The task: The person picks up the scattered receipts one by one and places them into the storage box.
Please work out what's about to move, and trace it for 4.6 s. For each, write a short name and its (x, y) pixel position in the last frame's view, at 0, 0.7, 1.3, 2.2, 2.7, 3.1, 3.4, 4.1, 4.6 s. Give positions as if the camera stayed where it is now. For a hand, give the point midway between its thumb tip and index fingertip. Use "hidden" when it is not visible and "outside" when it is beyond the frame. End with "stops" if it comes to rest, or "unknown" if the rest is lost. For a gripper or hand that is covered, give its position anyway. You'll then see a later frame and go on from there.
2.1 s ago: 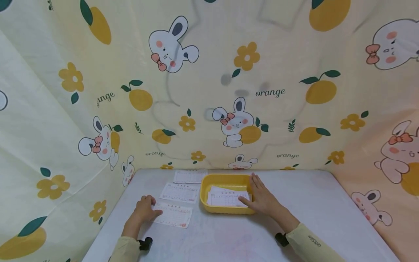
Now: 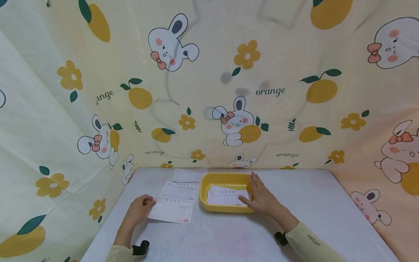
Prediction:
white paper receipt: (171, 210) (172, 200) (179, 191) (198, 190) (207, 189) (212, 190) (215, 190) (222, 191) (226, 193)
left hand: (158, 201) (157, 193) (164, 185) (185, 185) (194, 184) (200, 182) (204, 182) (212, 182) (216, 185)

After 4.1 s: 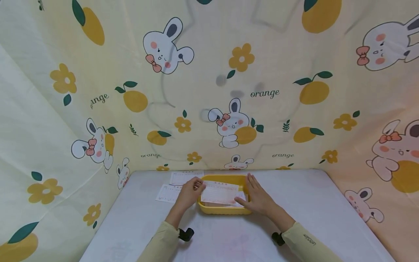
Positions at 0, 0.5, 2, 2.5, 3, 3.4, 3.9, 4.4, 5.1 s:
left hand: (209, 184) (213, 186) (205, 185) (187, 186) (175, 188) (171, 187) (169, 188) (169, 191) (169, 193)

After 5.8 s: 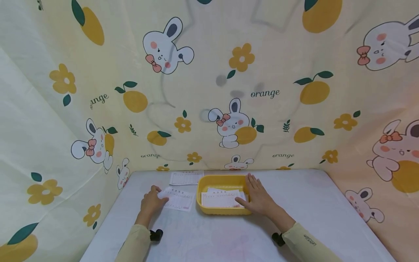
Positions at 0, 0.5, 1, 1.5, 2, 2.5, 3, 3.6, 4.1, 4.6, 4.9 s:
white paper receipt: (176, 199) (175, 200) (173, 199) (171, 194) (173, 186) (176, 182) (184, 181) (197, 184) (208, 186) (216, 188) (218, 190)
left hand: (167, 195) (162, 193) (159, 192) (157, 188) (158, 182) (160, 177) (169, 176) (184, 179) (195, 181) (203, 182) (206, 183)

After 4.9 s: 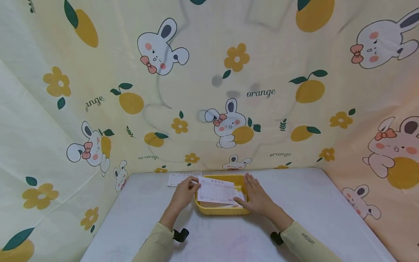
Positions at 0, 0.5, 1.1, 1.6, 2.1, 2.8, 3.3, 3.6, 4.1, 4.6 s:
white paper receipt: (216, 191) (218, 193) (218, 195) (220, 198) stops
left hand: (204, 183) (205, 184) (204, 185) (194, 182) (184, 181) (176, 179) (176, 180) stops

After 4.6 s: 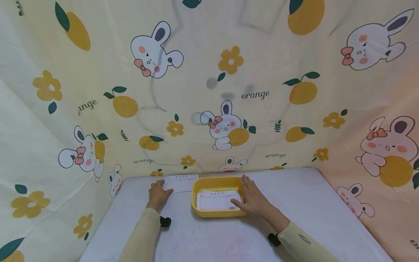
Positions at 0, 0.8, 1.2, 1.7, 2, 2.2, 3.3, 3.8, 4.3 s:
white paper receipt: (181, 183) (180, 186) (182, 186) (178, 183) (176, 182) (175, 181) (180, 178) (193, 184) (203, 188)
left hand: (171, 186) (169, 187) (170, 187) (165, 184) (163, 183) (161, 182) (164, 180) (177, 183) (189, 185)

